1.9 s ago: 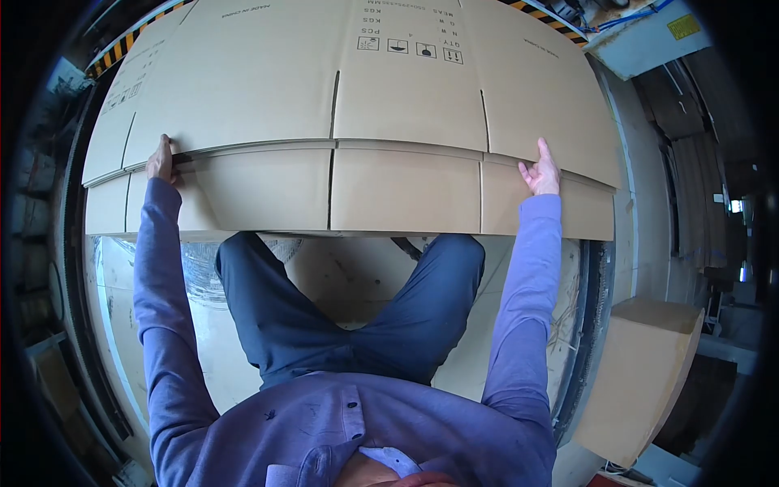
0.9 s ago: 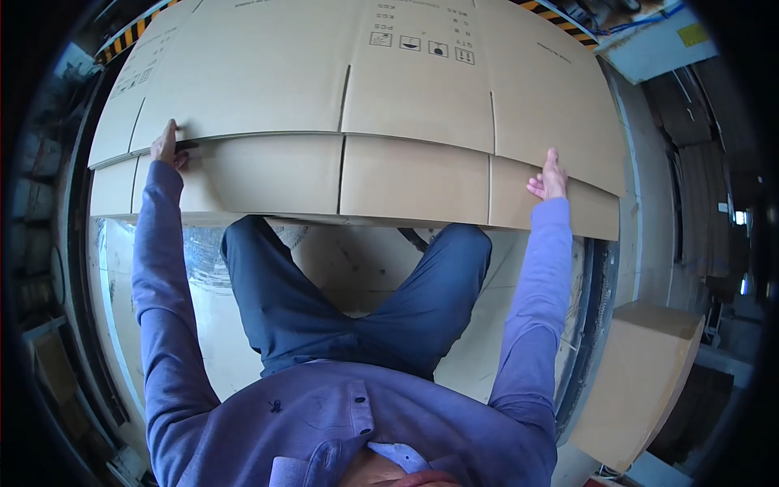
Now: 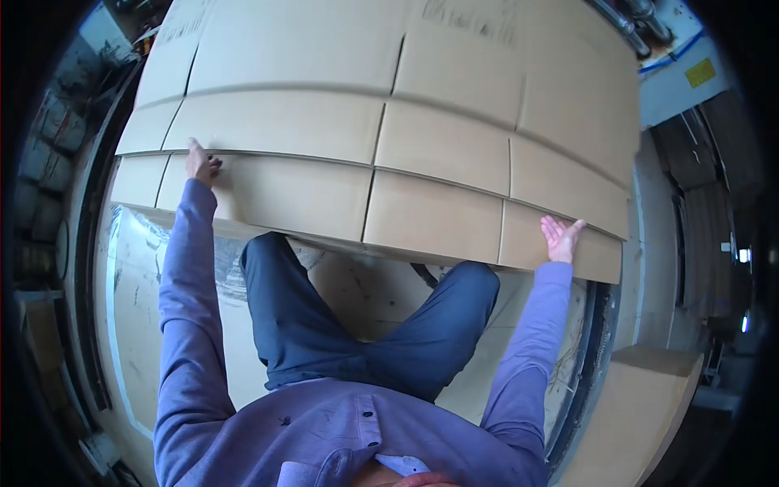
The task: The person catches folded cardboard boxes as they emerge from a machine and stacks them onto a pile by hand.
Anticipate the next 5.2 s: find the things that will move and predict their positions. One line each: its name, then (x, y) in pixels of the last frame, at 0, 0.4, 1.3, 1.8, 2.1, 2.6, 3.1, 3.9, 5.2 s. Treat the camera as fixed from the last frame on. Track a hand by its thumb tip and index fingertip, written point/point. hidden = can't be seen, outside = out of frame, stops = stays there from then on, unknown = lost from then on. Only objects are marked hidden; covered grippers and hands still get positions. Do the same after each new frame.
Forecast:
bundle of flattened cardboard boxes: (371, 125) (385, 88) (393, 87) (405, 79) (408, 76) (387, 141) (393, 83) (386, 89) (400, 181)
left hand: (192, 137)/(209, 153) (198, 130)/(208, 150) (212, 129)/(214, 148) (220, 130)/(226, 143) (224, 126)/(230, 138) (205, 126)/(226, 133) (230, 117)/(236, 127) (225, 130)/(233, 134) (195, 190)/(205, 190)
right hand: (584, 219)/(559, 222) (576, 203)/(556, 217) (568, 200)/(555, 213) (559, 194)/(551, 203) (563, 193)/(556, 204) (593, 209)/(557, 208) (559, 184)/(552, 196) (556, 190)/(550, 197) (565, 252)/(560, 246)

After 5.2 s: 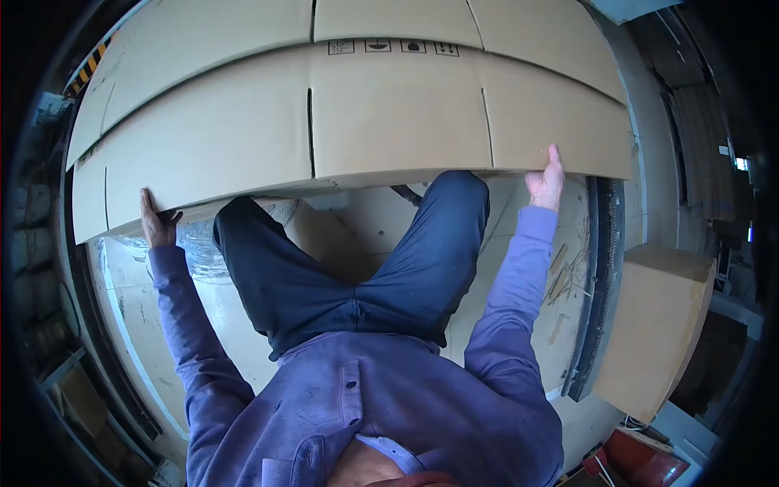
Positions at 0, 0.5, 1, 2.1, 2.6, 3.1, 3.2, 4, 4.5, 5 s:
bundle of flattened cardboard boxes: (347, 103) (288, 105) (330, 111) stops
bundle of flattened cardboard boxes: (347, 17) (347, 17) (347, 17) (347, 17) outside stops
left hand: (143, 192)/(155, 187) (137, 189)/(158, 190) (141, 181)/(118, 188) (136, 111)/(127, 130) (146, 103)/(125, 134) (150, 100)/(126, 128) (151, 99)/(126, 126) (157, 94)/(128, 119) (151, 93)/(128, 118) (138, 97)/(127, 123)
right hand: (554, 145)/(548, 139) (555, 148)/(545, 143) (553, 138)/(581, 143) (534, 65)/(551, 71) (534, 65)/(556, 86) (529, 57)/(555, 77) (529, 56)/(554, 75) (531, 56)/(553, 70) (537, 56)/(551, 70) (546, 59)/(550, 79)

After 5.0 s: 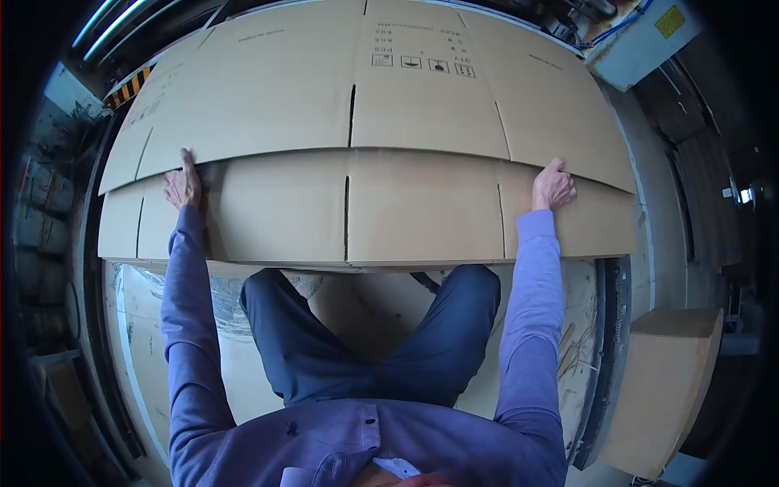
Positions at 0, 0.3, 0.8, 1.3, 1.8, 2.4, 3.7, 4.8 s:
bundle of flattened cardboard boxes: (363, 67) (365, 65) (364, 64) (366, 65) (301, 73) (354, 58) (391, 67) (353, 99)

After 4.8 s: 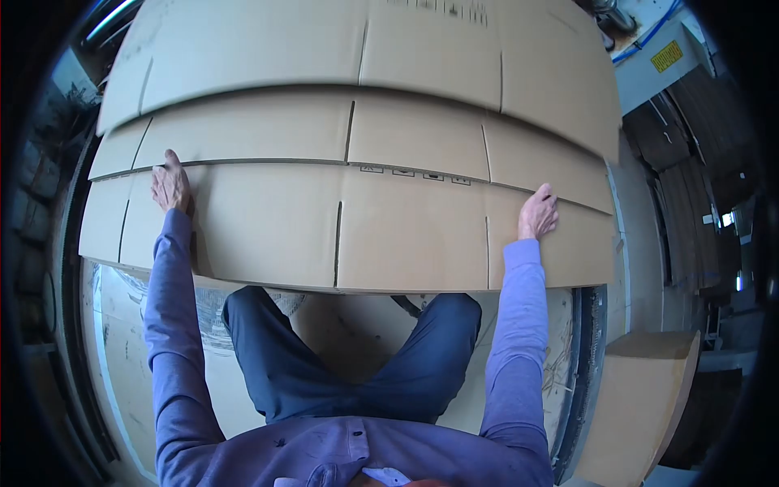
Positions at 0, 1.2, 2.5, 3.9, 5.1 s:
bundle of flattened cardboard boxes: (353, 122) (343, 91) (359, 120) (393, 93) (359, 54)
right hand: (547, 187)/(550, 197) (540, 184)/(555, 200) (564, 198)/(562, 200) (538, 186)/(561, 199) (568, 194)/(566, 206)

